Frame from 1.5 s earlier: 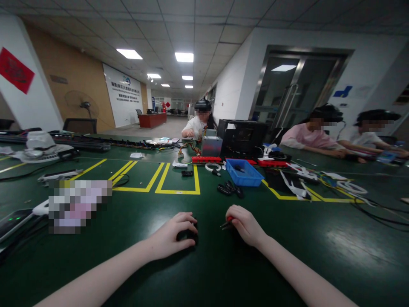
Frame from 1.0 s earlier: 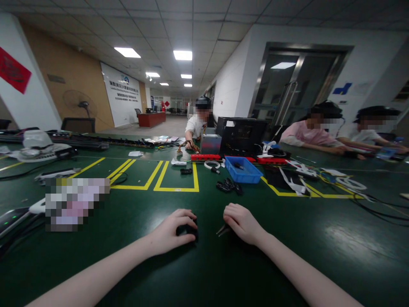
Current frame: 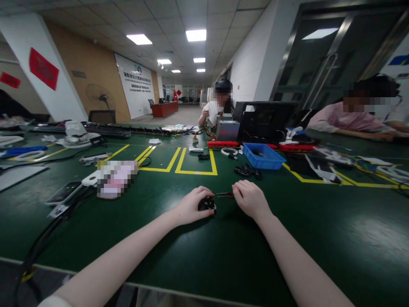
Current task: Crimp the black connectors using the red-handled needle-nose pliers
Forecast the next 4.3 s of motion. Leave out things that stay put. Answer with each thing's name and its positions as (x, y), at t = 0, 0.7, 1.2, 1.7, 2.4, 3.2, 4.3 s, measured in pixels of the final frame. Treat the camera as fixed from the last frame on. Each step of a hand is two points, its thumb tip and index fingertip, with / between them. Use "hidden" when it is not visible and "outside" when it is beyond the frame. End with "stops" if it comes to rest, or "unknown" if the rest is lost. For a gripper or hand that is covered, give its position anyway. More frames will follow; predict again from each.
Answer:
red-handled needle-nose pliers: (228, 195) (224, 197) (222, 199) stops
left hand: (212, 213)/(215, 199) (218, 214)/(214, 202) (217, 211)/(210, 204) (216, 214)/(212, 207) stops
right hand: (232, 185)/(234, 194) (226, 187)/(228, 195) (224, 189)/(228, 199) (224, 189)/(228, 197) (221, 192)/(226, 200) stops

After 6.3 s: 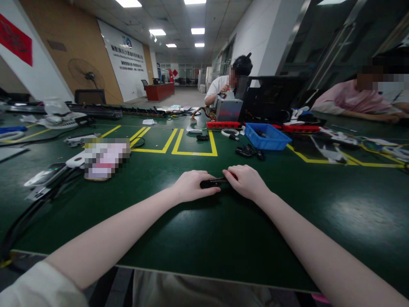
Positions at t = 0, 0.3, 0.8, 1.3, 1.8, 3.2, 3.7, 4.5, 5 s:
red-handled needle-nose pliers: (222, 180) (223, 177) (227, 174) (226, 173) (236, 173) (230, 169) stops
black connector: (209, 184) (208, 179) (208, 179) (207, 178) (204, 176) (199, 172) (198, 170) stops
left hand: (219, 189)/(217, 181) (219, 187)/(219, 175) (216, 186)/(217, 177) (211, 182)/(214, 176) (208, 179)/(209, 175) (205, 176)/(207, 170) (204, 174)/(206, 169) stops
right hand: (223, 171)/(231, 181) (224, 168)/(230, 179) (229, 165)/(233, 176) (228, 166)/(233, 174) (235, 179)/(240, 167) (230, 175)/(237, 164) stops

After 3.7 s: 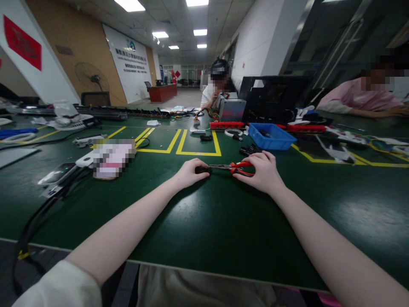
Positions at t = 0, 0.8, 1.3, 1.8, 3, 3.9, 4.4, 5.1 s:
right hand: (235, 174)/(241, 165) (232, 176)/(240, 165) (233, 176)/(239, 165) (234, 178)/(240, 171) (234, 178)/(240, 174) (237, 177)/(239, 167) (236, 178)/(239, 169) (235, 178)/(241, 171)

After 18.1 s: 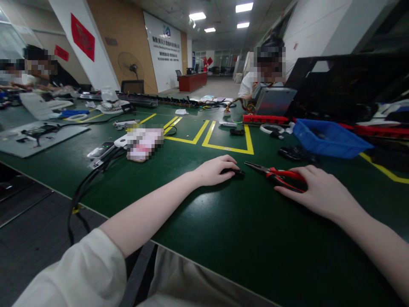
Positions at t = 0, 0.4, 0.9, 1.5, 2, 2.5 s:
black connector: (237, 173) (234, 174) (230, 171) (228, 170) (229, 171) (232, 172)
right hand: (276, 187)/(288, 174) (279, 184)/(286, 173) (279, 186)/(283, 171) (274, 190)/(279, 174) (277, 189)/(282, 174) (277, 190)/(283, 174)

